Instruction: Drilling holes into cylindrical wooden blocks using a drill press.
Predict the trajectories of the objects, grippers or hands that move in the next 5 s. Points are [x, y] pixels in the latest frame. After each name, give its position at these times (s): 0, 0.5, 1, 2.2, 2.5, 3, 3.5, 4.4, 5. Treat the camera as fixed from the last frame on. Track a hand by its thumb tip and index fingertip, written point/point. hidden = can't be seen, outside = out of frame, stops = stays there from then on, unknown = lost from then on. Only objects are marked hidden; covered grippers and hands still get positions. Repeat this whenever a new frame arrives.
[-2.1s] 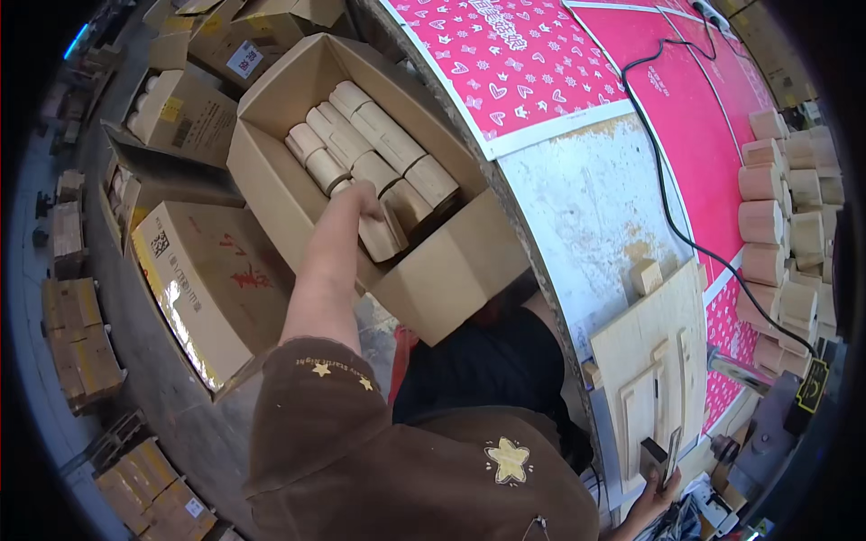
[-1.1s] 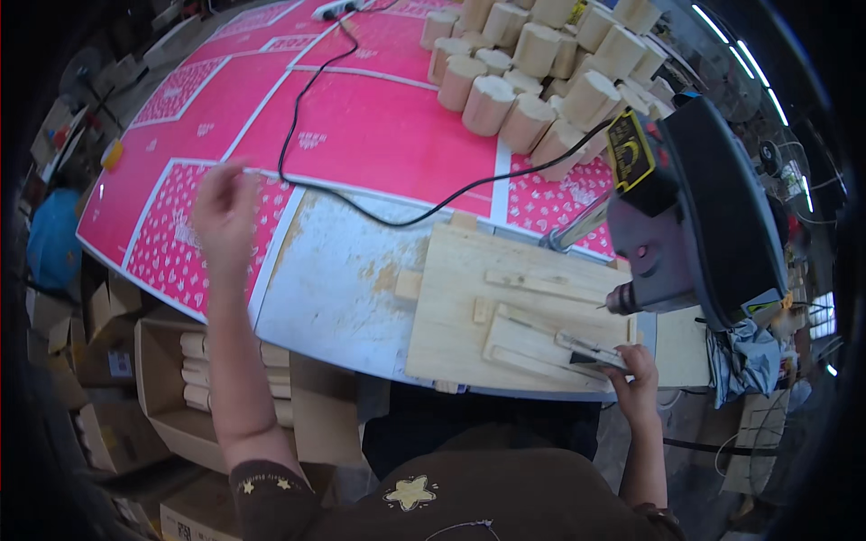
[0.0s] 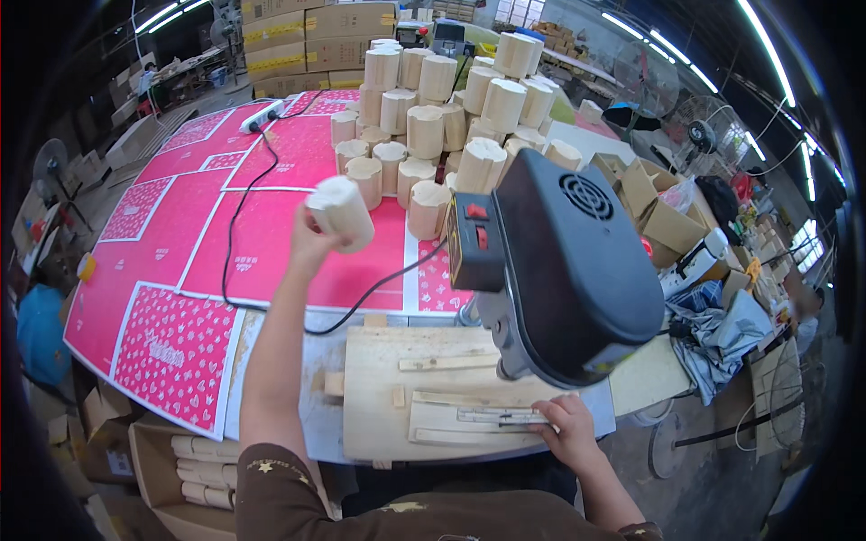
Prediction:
cylindrical wooden block: [342, 214] [396, 435] [451, 432] [462, 378] [464, 378] [465, 378] [490, 373] [494, 373] [392, 420]
sliding wooden jig with guide arm: [495, 421] [504, 407] [512, 417] [519, 373] [521, 374] [521, 376] [542, 370] [547, 371] [504, 401]
drill press feed lever with red knob: hidden hidden hidden [648, 199] [625, 264] [573, 362] hidden hidden hidden
left hand: [351, 235]/[323, 203] [405, 423]/[394, 390] [458, 399]/[449, 393] [439, 411]/[430, 374] [440, 410]/[431, 374] [439, 411]/[430, 377] [461, 407]/[457, 371] [471, 409]/[460, 380] [371, 424]/[357, 417]
right hand: [535, 426]/[539, 409] [546, 410]/[546, 392] [537, 415]/[536, 398] [660, 226]/[655, 199] [646, 285]/[640, 282] [560, 381]/[558, 365] [637, 234]/[633, 255] [627, 221]/[614, 206] [539, 397]/[546, 381]

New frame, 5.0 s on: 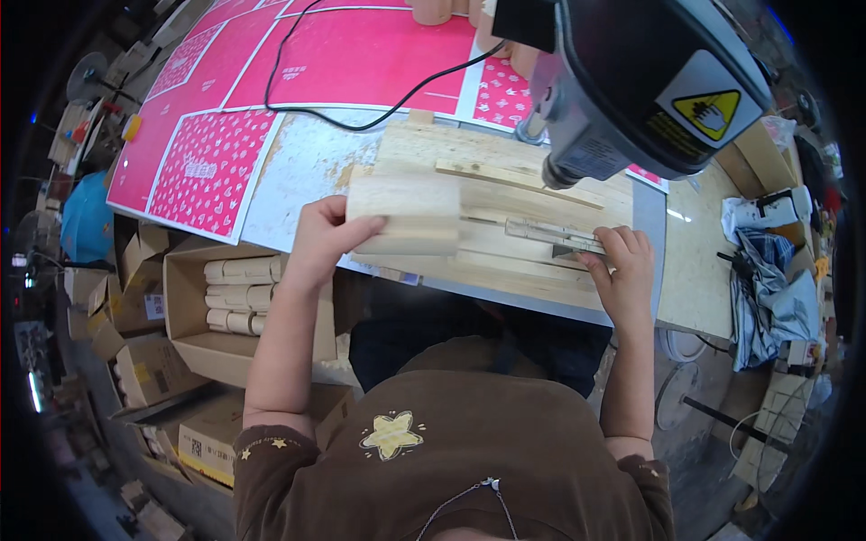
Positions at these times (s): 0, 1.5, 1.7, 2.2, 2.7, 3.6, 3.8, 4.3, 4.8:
cylindrical wooden block: [403, 215] [507, 202] [504, 203] [506, 201] [538, 207] [544, 206] [534, 205] [411, 213] [456, 233]
sliding wooden jig with guide arm: [545, 242] [574, 219] [571, 219] [572, 218] [599, 226] [605, 227] [596, 223] [557, 236] [554, 246]
left hand: [382, 223]/[372, 216] [471, 234]/[471, 187] [468, 238]/[467, 191] [470, 235]/[467, 201] [501, 241]/[500, 202] [510, 242]/[509, 198] [501, 234]/[491, 208] [386, 221]/[371, 218] [430, 202]/[419, 231]
right hand: [585, 252]/[598, 234] [741, 83]/[739, 69] [748, 124]/[735, 115] [619, 233]/[619, 219] [743, 85]/[732, 91] [740, 85]/[735, 75] [672, 143]/[671, 138] [592, 246]/[604, 228] [588, 256]/[598, 235]

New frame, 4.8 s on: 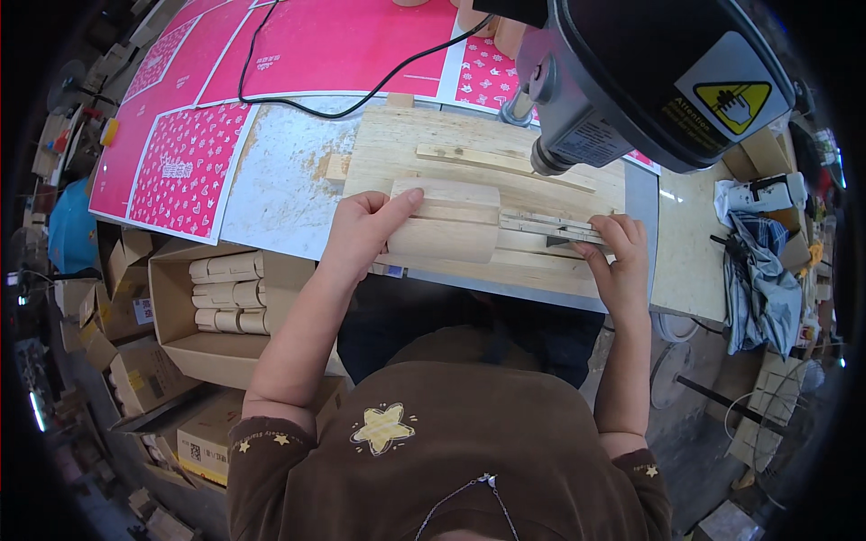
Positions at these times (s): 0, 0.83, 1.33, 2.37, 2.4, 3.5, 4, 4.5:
cylindrical wooden block: [444, 222] [497, 181] [494, 182] [536, 190] [534, 190] [527, 190] [399, 218] [413, 233]
sliding wooden jig with guide arm: [547, 233] [555, 201] [565, 203] [599, 212] [598, 211] [591, 209] [543, 225] [525, 241]
left hand: [415, 191]/[404, 220] [462, 226]/[457, 174] [452, 223]/[453, 178] [486, 227]/[490, 182] [487, 228]/[492, 183] [488, 227]/[483, 189] [366, 240]/[353, 219] [384, 210]/[373, 229]
right hand: [582, 243]/[594, 221] [568, 208]/[581, 180] [752, 71]/[755, 56] [747, 75]/[749, 76] [744, 73]/[748, 74] [713, 80]/[717, 66] [585, 236]/[598, 216] [567, 250]/[579, 226]

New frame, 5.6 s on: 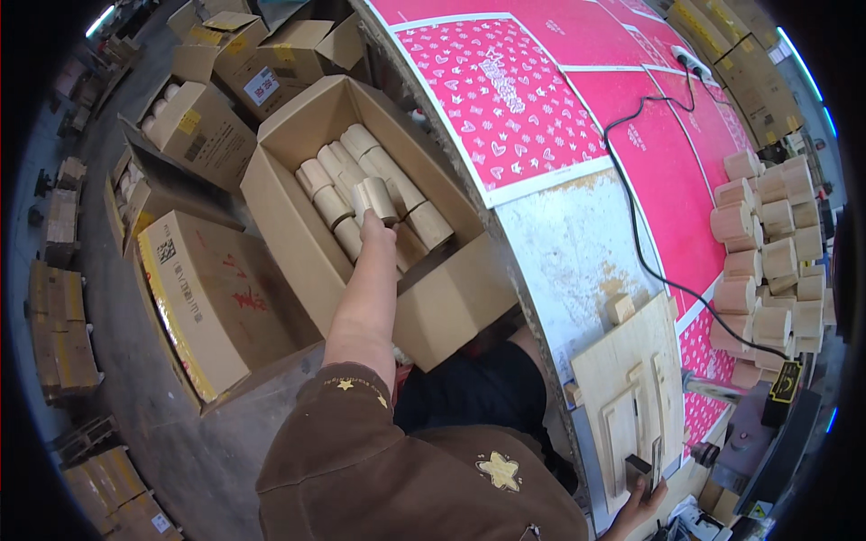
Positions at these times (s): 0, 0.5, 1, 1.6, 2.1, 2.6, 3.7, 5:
cylindrical wooden block: [375, 202] [346, 141] stops
cylindrical wooden block: hidden hidden hidden hidden [716, 481] [653, 498] [623, 420] [644, 406]
left hand: [367, 207]/[372, 215] [398, 173]/[410, 176] [486, 114]/[485, 134] [547, 287]/[528, 311] [640, 406]/[644, 395] [623, 508]/[678, 452] [642, 409]/[631, 367] [610, 402]/[641, 382]
right hand: [643, 482]/[659, 476] [630, 490]/[649, 486] [678, 488]/[697, 481] [712, 358]/[725, 354] [708, 497]/[731, 494] [614, 525]/[683, 504] [633, 473]/[652, 469] [757, 496]/[766, 486]

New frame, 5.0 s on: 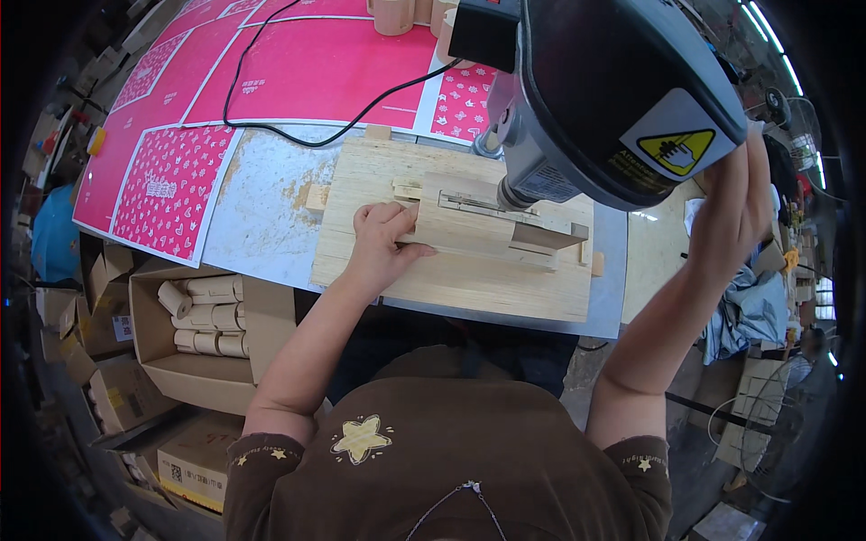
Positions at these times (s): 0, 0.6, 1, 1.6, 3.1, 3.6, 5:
cylindrical wooden block: [465, 218] [464, 217] [495, 222] [496, 223] [471, 255] [465, 216] [483, 219]
sliding wooden jig with guide arm: [533, 231] [532, 232] [558, 238] [558, 237] [529, 266] [523, 232] [548, 235]
left hand: [427, 254]/[425, 210] [427, 254]/[423, 220] [455, 257]/[454, 216] [456, 258]/[454, 219] [449, 263]/[432, 255] [428, 252]/[423, 201] [441, 254]/[442, 219]
right hand: [709, 136]/[709, 110] [611, 268]/[607, 253] [696, 99]/[699, 85] [610, 266]/[609, 249] [539, 274]/[552, 255] [536, 236]/[543, 208] [717, 110]/[698, 107]

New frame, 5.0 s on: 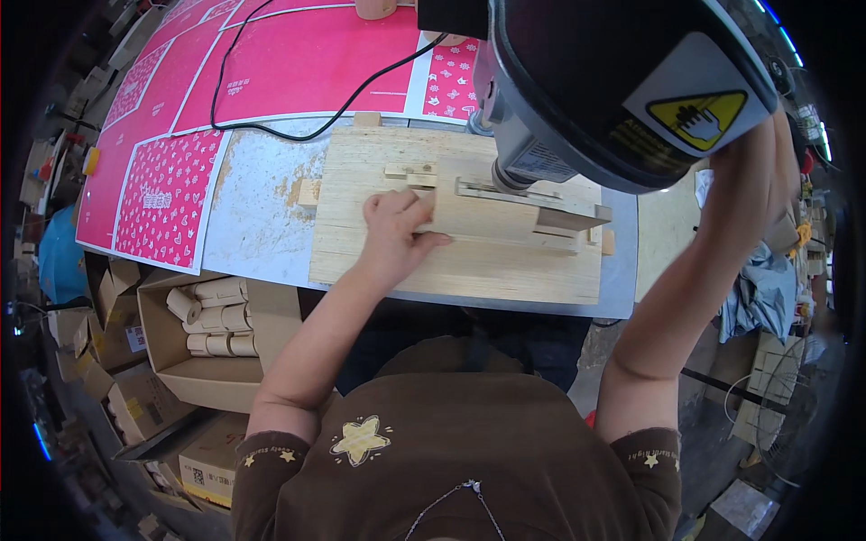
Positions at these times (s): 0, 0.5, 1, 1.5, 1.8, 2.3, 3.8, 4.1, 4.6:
cylindrical wooden block: [486, 202] [500, 205] [497, 203] [455, 208] [360, 231] [480, 240] [462, 201] [482, 199] [499, 205]
sliding wooden jig with guide arm: [556, 215] [569, 219] [568, 217] [533, 221] [517, 221] [543, 242] [534, 212] [553, 214] [569, 219]
left hand: [444, 241]/[443, 204] [456, 243]/[456, 210] [455, 243]/[455, 205] [420, 241]/[413, 211] [327, 227]/[324, 231] [459, 267]/[444, 227] [422, 242]/[422, 199] [439, 241]/[440, 198] [457, 244]/[461, 199]
right hand: [735, 78]/[712, 74] [621, 257]/[615, 240] [736, 118]/[729, 91] [558, 228]/[570, 211] [563, 236]/[575, 214] [551, 246]/[560, 223] [579, 233]/[581, 214] [714, 62]/[707, 55] [625, 249]/[614, 236]

